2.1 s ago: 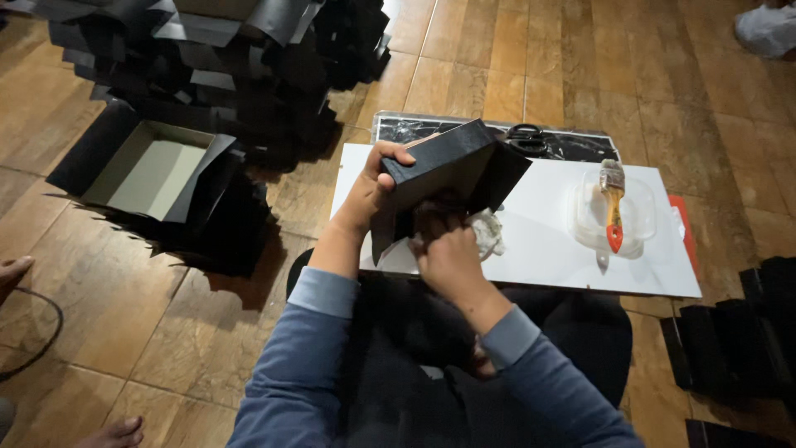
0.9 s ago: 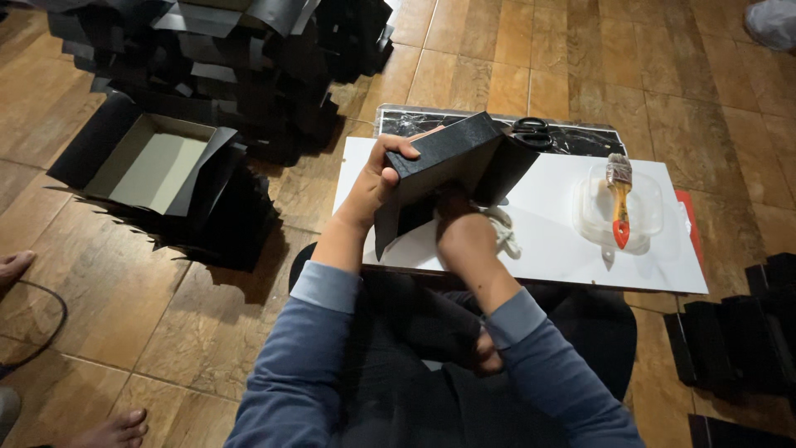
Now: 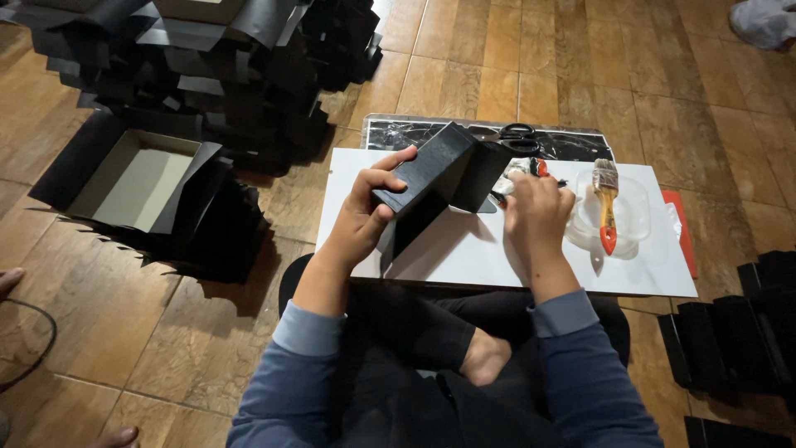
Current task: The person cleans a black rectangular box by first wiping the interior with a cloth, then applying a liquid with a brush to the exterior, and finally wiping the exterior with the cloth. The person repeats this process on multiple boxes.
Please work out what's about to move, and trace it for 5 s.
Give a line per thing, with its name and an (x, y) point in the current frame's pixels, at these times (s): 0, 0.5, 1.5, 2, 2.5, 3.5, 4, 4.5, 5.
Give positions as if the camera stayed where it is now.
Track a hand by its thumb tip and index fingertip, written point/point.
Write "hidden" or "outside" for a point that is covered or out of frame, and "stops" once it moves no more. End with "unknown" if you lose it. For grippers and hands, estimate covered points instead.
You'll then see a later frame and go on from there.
white patterned cloth: (519, 178) (530, 208) stops
left hand: (390, 222)/(403, 195) (386, 226)/(421, 190) (394, 230)/(431, 196) (391, 225)/(427, 196) (395, 226)/(427, 196) (388, 221)/(424, 193) (396, 229)/(428, 197) (393, 226)/(428, 195) (390, 222)/(425, 191)
right hand: (512, 206)/(511, 184) (462, 301)/(474, 268) (423, 256)/(425, 262) (399, 259)/(414, 267) (437, 212)/(445, 224) (431, 229)/(434, 231) (424, 288)/(426, 295) (465, 242)/(466, 238) (404, 257)/(416, 256)

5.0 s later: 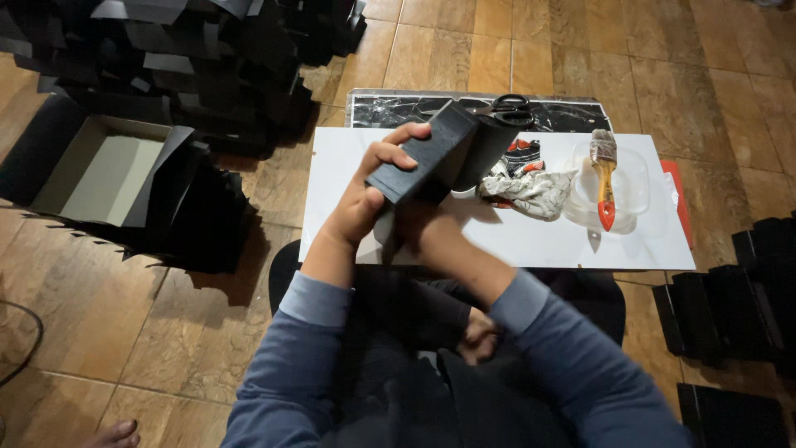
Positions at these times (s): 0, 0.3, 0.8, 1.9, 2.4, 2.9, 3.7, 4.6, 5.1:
black cardboard box: (434, 172) (418, 170) (432, 177) stops
left hand: (373, 208)/(410, 171) (344, 190)/(388, 159) (366, 210)/(408, 176) (377, 219)/(414, 180) (376, 215)/(413, 178) (378, 217)/(415, 180) (375, 211)/(415, 175) (379, 214)/(416, 176) (381, 216)/(418, 178)
right hand: (394, 239)/(406, 238) (408, 260)/(410, 247) (405, 221)/(402, 212) (428, 255)/(436, 259) (420, 268)/(422, 268) (447, 218)/(450, 218) (436, 211)/(443, 216) (451, 215)/(457, 207) (458, 210)/(459, 213)

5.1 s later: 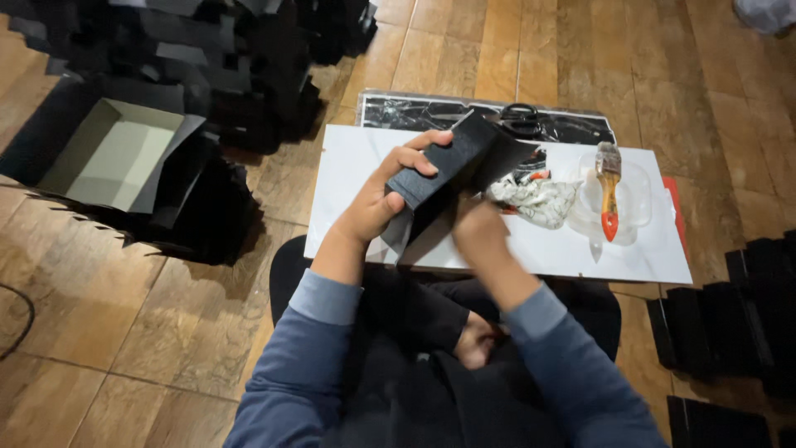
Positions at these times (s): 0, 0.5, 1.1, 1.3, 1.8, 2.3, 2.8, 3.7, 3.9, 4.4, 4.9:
black cardboard box: (450, 178) (450, 174) (451, 169) (406, 169) (394, 191) (427, 196) (413, 196) (414, 197) (415, 195) (425, 194) (432, 191)
orange-handled paintbrush: (609, 189) (609, 189) (609, 189) (609, 189) (609, 189) (609, 189) (609, 189) (609, 189) (609, 189) (615, 194) (645, 178)
left hand: (397, 212)/(434, 177) (399, 213)/(431, 175) (391, 204)/(429, 169) (319, 170)/(369, 147) (278, 192)/(311, 163) (323, 201)/(360, 189) (358, 214)/(350, 146) (369, 181)/(360, 176) (371, 179)/(364, 176) (378, 216)/(378, 187) (400, 228)/(382, 179)
right hand: (464, 213)/(465, 217) (415, 235)/(415, 237) (411, 221)/(407, 215) (466, 234)/(453, 231) (458, 268)/(468, 225) (496, 237)/(492, 217) (481, 203)/(486, 152) (464, 173)/(471, 174) (469, 166)/(468, 170) (636, 211)/(595, 206) (635, 180)/(647, 190)

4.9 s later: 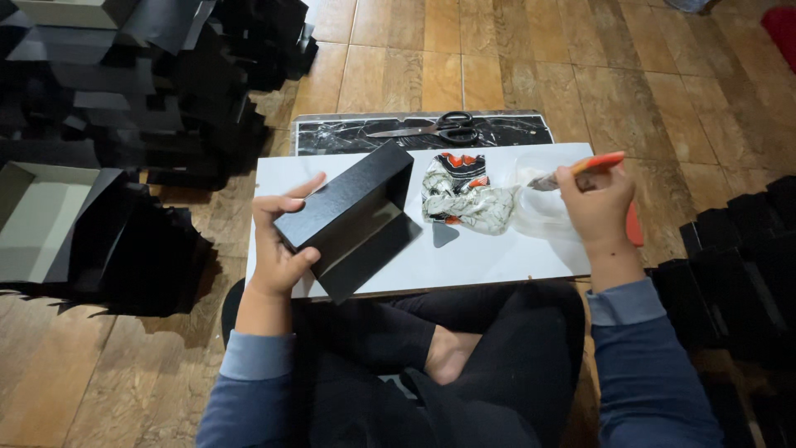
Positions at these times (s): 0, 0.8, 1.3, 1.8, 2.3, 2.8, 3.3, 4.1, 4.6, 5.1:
orange-handled paintbrush: (575, 172) (586, 172) (555, 226) (405, 249) (402, 248) (374, 253) (413, 224) (402, 224) (365, 270) (380, 251)
left hand: (319, 263)/(299, 212) (341, 275)/(323, 222) (325, 295)/(328, 224) (307, 289)/(332, 227) stops
right hand: (566, 175)/(578, 183) (578, 174)/(590, 181) (546, 219)/(533, 217) (392, 243)/(388, 259) (385, 253)/(380, 262) (343, 271)/(355, 267) (392, 228)/(397, 235) (388, 223)/(398, 238) (343, 273)/(367, 282) (377, 251)/(389, 266)

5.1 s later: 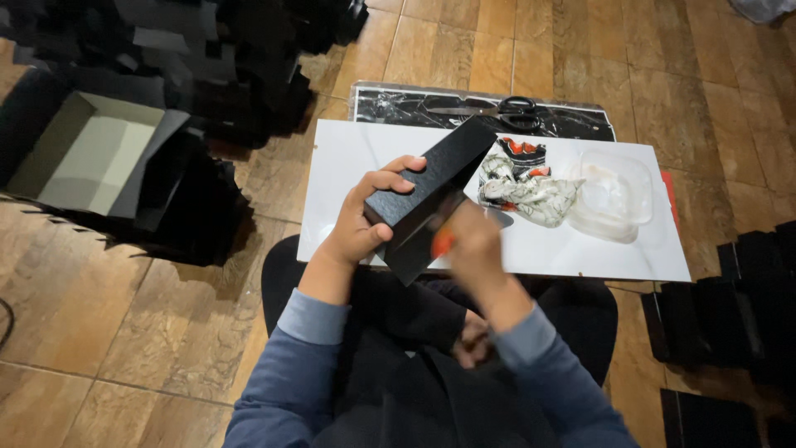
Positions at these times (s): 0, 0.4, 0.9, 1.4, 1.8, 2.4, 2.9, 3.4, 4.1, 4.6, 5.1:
black cardboard box: (429, 198) (430, 197) (429, 196) (429, 199) (431, 198) (430, 203) (429, 200) (429, 201) (431, 200) (430, 200) (398, 191)
orange-handled paintbrush: (442, 228) (428, 259) (432, 248) (437, 233) (436, 225) (447, 229) (435, 226) (470, 201) (460, 224) (452, 264) (630, 181)
left hand: (393, 250)/(413, 195) (391, 248)/(413, 194) (384, 242)/(409, 192) (383, 247)/(406, 195) (386, 247)/(408, 195) (388, 248)/(410, 195) (386, 248)/(409, 194) (390, 248)/(412, 196) (392, 249)/(414, 196) (394, 254)/(411, 195) (354, 203)/(330, 175)
right hand: (438, 228)/(448, 244) (412, 260)/(422, 260) (414, 244)/(414, 236) (413, 252)/(420, 240) (406, 233)/(411, 245) (429, 230)/(434, 231) (410, 244)/(413, 237) (458, 204)/(458, 206) (456, 215)/(455, 218) (427, 272)/(430, 264) (641, 201)/(624, 180)

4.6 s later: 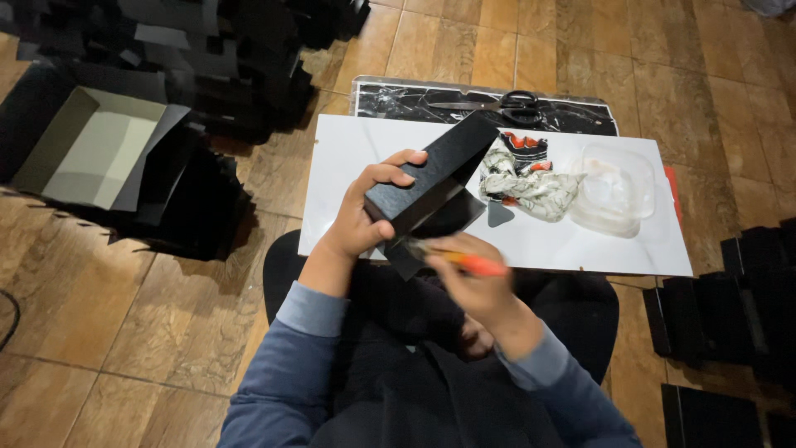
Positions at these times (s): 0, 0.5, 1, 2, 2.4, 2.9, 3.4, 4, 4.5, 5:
black cardboard box: (430, 193) (399, 185) (388, 190) (384, 173) (384, 173) (384, 173) (383, 173) (385, 172) stops
white patterned cloth: (529, 180) (529, 180) (511, 167) (447, 179) (451, 189) (439, 202) (444, 192) (436, 221) (433, 261) (552, 264)
orange-handled paintbrush: (453, 258) (633, 175) (623, 179) stops
small gray triangular scraper: (498, 214) (498, 214) (498, 214) (498, 214) (498, 214) (498, 214) (498, 214) (498, 214) (498, 214) (475, 234)
left hand: (394, 246)/(411, 188) (354, 196)/(330, 168) (496, 229)/(456, 156) (428, 177)/(410, 178) (424, 183)/(409, 180) (425, 184)/(409, 180) (425, 183)/(408, 176) (428, 182)/(412, 176) (427, 182)/(412, 176) (431, 195)/(417, 189)
right hand: (427, 265)/(431, 257) (643, 195)/(626, 174) (514, 199)/(507, 168) (462, 139)/(454, 132) (431, 144)/(442, 155) (432, 180)/(440, 185) (432, 167)/(435, 181) (426, 198)/(435, 220) (422, 231)/(435, 249) (460, 274)/(476, 229)

